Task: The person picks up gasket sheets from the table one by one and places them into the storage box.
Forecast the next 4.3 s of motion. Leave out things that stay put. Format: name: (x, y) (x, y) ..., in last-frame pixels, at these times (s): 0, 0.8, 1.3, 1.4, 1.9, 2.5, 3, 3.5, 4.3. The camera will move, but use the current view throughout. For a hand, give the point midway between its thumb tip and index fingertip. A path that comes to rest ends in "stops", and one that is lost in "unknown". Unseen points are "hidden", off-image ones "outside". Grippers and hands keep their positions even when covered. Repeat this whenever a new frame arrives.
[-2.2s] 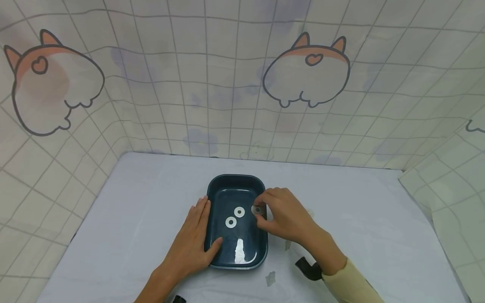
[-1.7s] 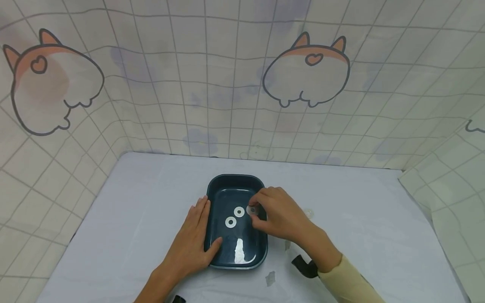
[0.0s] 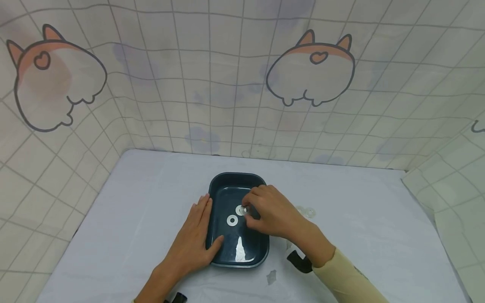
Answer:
silver metal washer: (246, 210) (248, 226) stops
right hand: (244, 209) (253, 208) (261, 207) (264, 207) (278, 210) (292, 214) (298, 221) (301, 224) (303, 228)

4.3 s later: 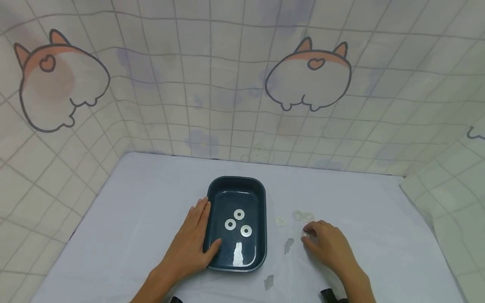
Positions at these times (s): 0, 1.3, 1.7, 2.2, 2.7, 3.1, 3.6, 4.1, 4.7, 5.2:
silver metal washer: (305, 234) (303, 233) (302, 234) (302, 233) (303, 232) (302, 233) (301, 234) (296, 232) (289, 226) (282, 220)
right hand: (302, 233) (302, 232) (304, 234) (302, 232) (301, 231) (301, 231) (298, 231) (294, 230) (286, 225) (281, 219)

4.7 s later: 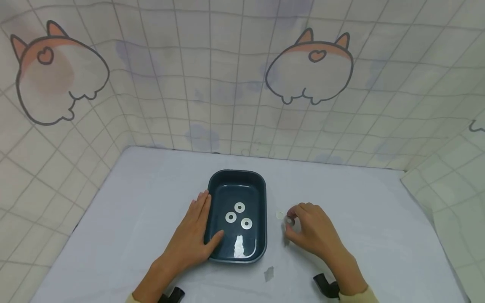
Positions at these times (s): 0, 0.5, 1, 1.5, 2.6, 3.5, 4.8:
silver metal washer: (289, 221) (283, 214) (277, 210) (269, 204) (252, 198) (250, 198) (251, 221)
right hand: (286, 219) (281, 213) (274, 209) (267, 203) (251, 198) (249, 195) (273, 205)

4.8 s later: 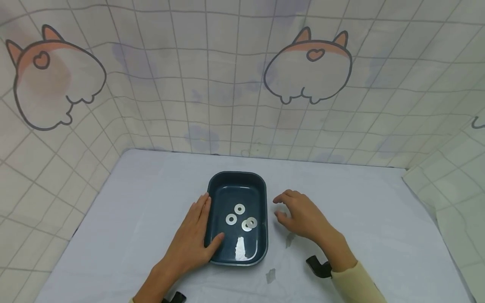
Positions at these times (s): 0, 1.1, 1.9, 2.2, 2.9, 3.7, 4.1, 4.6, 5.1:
right hand: (274, 206) (276, 214) (278, 213) (279, 214) stops

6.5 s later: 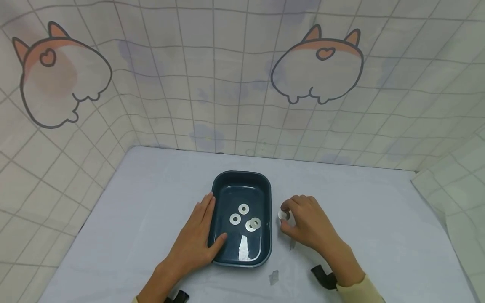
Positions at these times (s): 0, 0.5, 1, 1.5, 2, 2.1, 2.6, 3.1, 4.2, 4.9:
silver metal washer: (283, 215) (280, 212) (269, 210) (260, 213) (251, 219) (249, 219) (250, 253) stops
right hand: (282, 213) (278, 210) (267, 210) (259, 213) (250, 217) (249, 218) (245, 222) (263, 217) (303, 211) (314, 209)

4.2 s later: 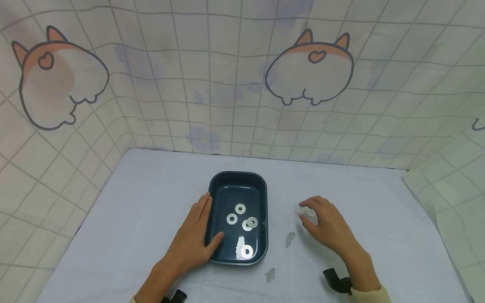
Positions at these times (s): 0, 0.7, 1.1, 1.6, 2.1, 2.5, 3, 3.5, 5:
silver metal washer: (311, 212) (311, 212) (311, 212) (311, 211) (310, 213) (311, 217) (311, 216) (308, 212) (282, 206)
right hand: (298, 209) (309, 208) (308, 209) (308, 210) (309, 213) (309, 215) (308, 214) (304, 210) (280, 204)

